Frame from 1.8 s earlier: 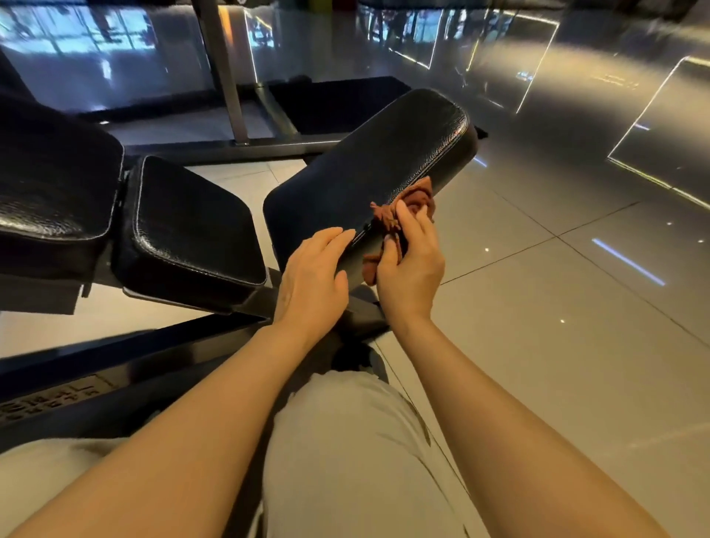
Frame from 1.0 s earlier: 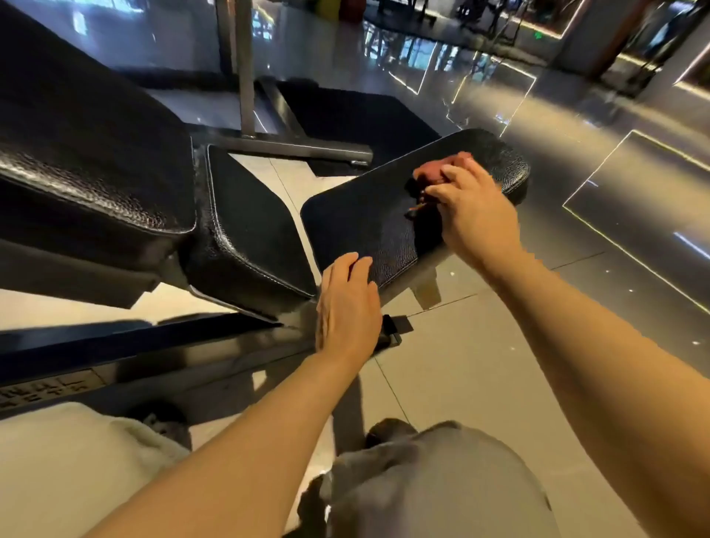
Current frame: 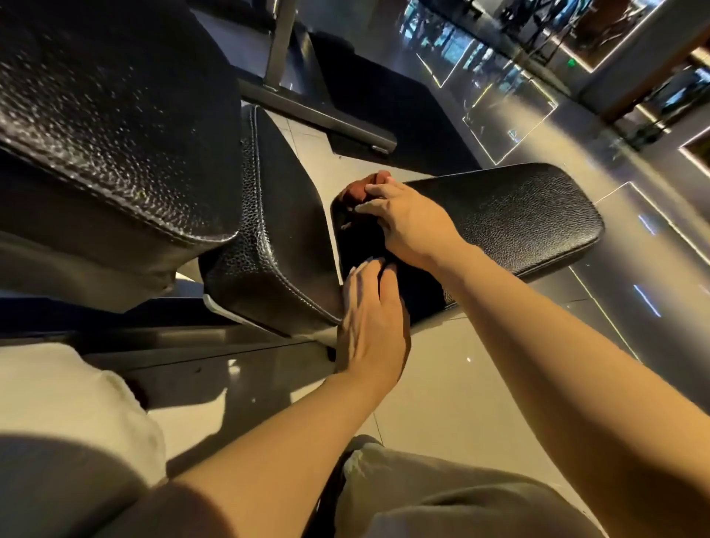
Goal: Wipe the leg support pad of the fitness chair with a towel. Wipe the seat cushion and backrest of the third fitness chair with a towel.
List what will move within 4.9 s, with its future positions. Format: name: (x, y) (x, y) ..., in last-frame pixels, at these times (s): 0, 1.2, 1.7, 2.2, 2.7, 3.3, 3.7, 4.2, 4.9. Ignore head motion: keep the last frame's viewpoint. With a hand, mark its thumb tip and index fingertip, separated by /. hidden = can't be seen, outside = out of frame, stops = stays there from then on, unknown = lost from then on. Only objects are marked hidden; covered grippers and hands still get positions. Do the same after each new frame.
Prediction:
reddish-brown towel: (366, 189) (362, 226) (382, 305) (456, 278) (449, 232) (408, 326) (514, 400) (639, 491) outside
left hand: (396, 281)/(398, 258) (351, 378)/(342, 324) (358, 381)/(353, 319) (363, 381)/(368, 321) (373, 366)/(381, 314) (387, 379)/(390, 358) (471, 406)/(465, 401) (641, 507)/(599, 445) outside
right hand: (382, 220)/(354, 197) (373, 269)/(349, 238) (417, 367)/(377, 330) (453, 345)/(438, 297) (437, 276)/(427, 242) (435, 394)/(401, 364) (552, 428)/(546, 399) outside/(669, 475) outside

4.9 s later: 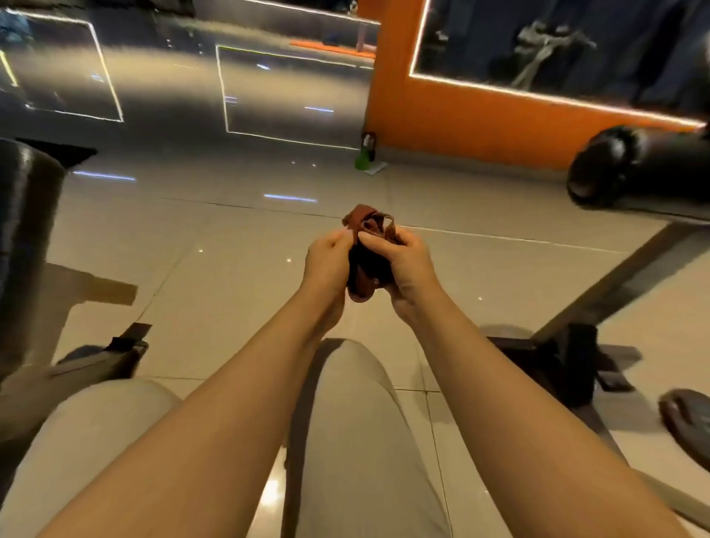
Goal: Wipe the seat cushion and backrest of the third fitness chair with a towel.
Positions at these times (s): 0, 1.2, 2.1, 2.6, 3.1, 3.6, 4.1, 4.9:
reddish-brown towel: (368, 246) outside outside outside outside outside outside outside
left hand: (348, 231)/(366, 231) outside outside outside outside outside outside outside
right hand: (357, 239)/(363, 229) outside outside outside outside outside outside outside

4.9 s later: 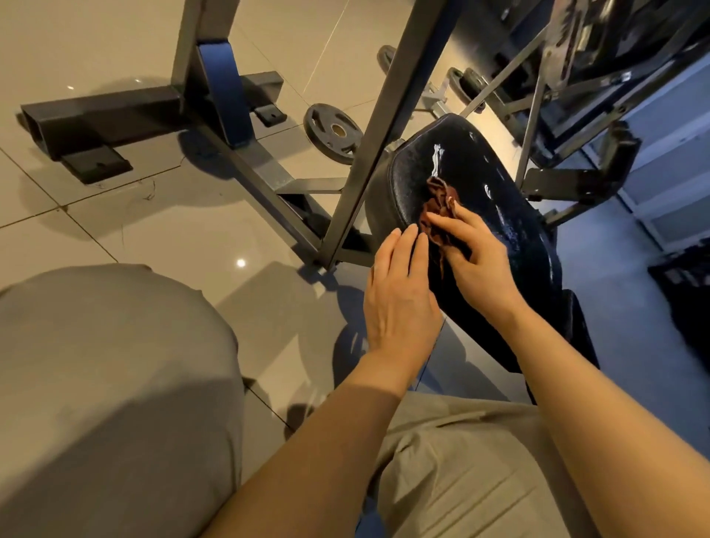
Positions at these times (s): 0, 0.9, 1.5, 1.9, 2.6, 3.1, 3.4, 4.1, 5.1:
reddish-brown towel: (439, 211) (511, 276) (523, 311) (519, 309) (551, 342) (534, 337) (534, 333) (547, 324) (545, 305)
left hand: (415, 281)/(417, 233) (429, 269)/(449, 249) (472, 300)/(492, 289) (476, 302)/(498, 296) (474, 306)/(504, 305) (480, 343)/(523, 321) (486, 345)/(522, 324) (508, 332)/(519, 322) (527, 305)/(537, 295)
right hand: (448, 246)/(429, 213) (516, 308)/(500, 276) (531, 340)/(516, 307) (526, 338)/(513, 303) (559, 366)/(547, 330) (542, 355)/(534, 321) (543, 346)/(535, 317) (555, 329)/(548, 306) (552, 321)/(545, 293)

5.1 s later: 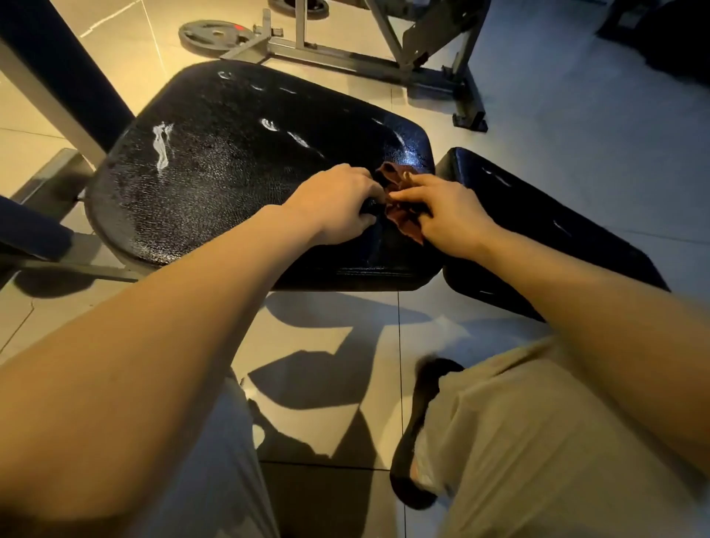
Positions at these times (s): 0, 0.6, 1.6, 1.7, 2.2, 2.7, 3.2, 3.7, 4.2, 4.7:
reddish-brown towel: (401, 197) (407, 151) (388, 140) (390, 146) (389, 144) (370, 121) (364, 113) (332, 106) (328, 108) (350, 129)
left hand: (374, 216)/(384, 194) (379, 200)/(380, 175) (380, 185)/(371, 157) (380, 185)/(371, 156) (371, 183)/(363, 157) (367, 180)/(357, 157) (368, 180)/(360, 154) (368, 182)/(359, 161) stops
right hand: (416, 209)/(393, 185) (416, 166)/(398, 143) (391, 154)/(379, 131) (392, 161)/(380, 136) (391, 156)/(379, 130) (376, 136)/(361, 116) (368, 130)/(355, 113) (342, 122)/(325, 112) (338, 125)/(321, 110) (364, 148)/(345, 131)

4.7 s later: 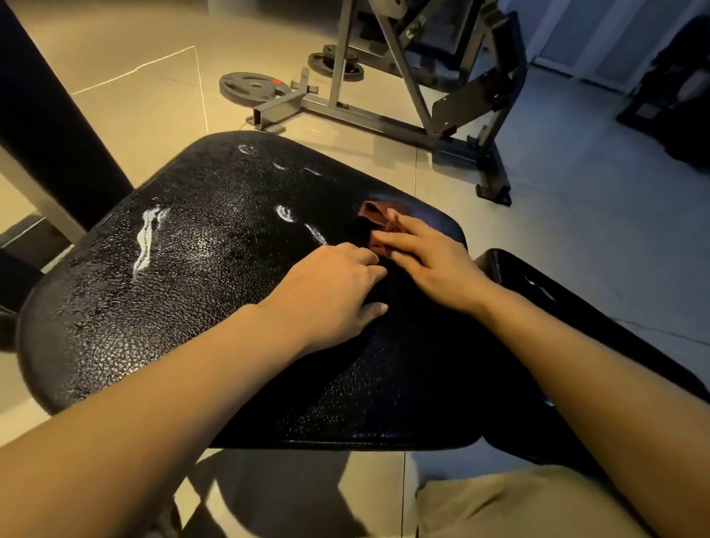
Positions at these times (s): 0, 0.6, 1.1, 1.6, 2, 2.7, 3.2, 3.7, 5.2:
reddish-brown towel: (379, 225) (396, 240) (418, 218) (423, 210) (431, 257) (420, 254) (415, 312) (408, 359) (303, 403)
left hand: (393, 301)/(385, 268) (393, 302)/(387, 268) (392, 301)/(389, 274) (394, 301)/(392, 276) (397, 310)/(400, 299) (376, 362)/(381, 329) (356, 403)/(373, 355) (308, 439)/(334, 370) (212, 474)/(224, 401)
right hand: (393, 249)/(372, 226) (406, 266)/(385, 243) (420, 239)/(405, 218) (425, 227)/(410, 209) (443, 283)/(420, 254) (423, 278)/(411, 249) (421, 345)/(404, 306) (422, 398)/(397, 352) (324, 413)/(287, 373)

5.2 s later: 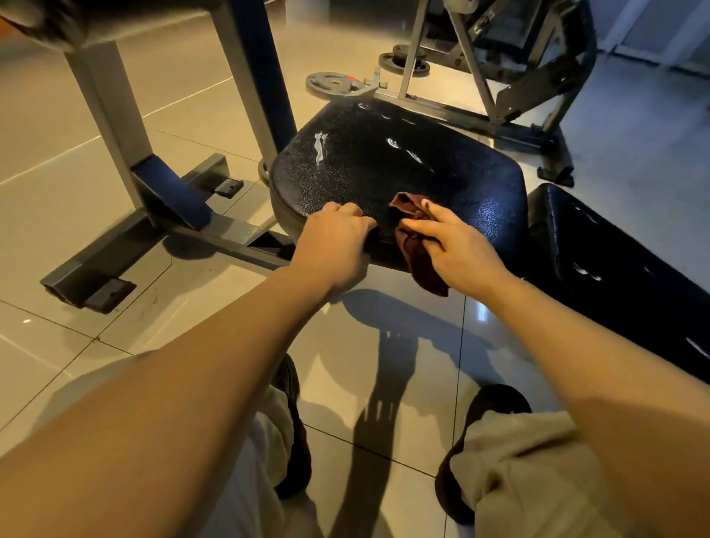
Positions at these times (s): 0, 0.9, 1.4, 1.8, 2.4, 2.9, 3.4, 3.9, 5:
reddish-brown towel: (413, 233) (402, 196) (415, 178) (427, 172) (458, 153) (450, 141) (440, 135) (427, 133) (417, 128)
left hand: (369, 250)/(372, 221) (386, 222)/(391, 199) (393, 208)/(398, 189) (407, 194)/(412, 176) (410, 192)/(414, 173) (404, 185)/(406, 165) (401, 181)/(402, 158) (400, 177)/(399, 156) (398, 163)/(390, 145)
right hand: (426, 236)/(403, 217) (405, 206)/(393, 190) (425, 193)/(410, 177) (430, 188)/(418, 171) (455, 166)/(449, 153) (448, 152)/(443, 140) (438, 145)/(432, 135) (425, 146)/(419, 135) (422, 141)/(411, 127)

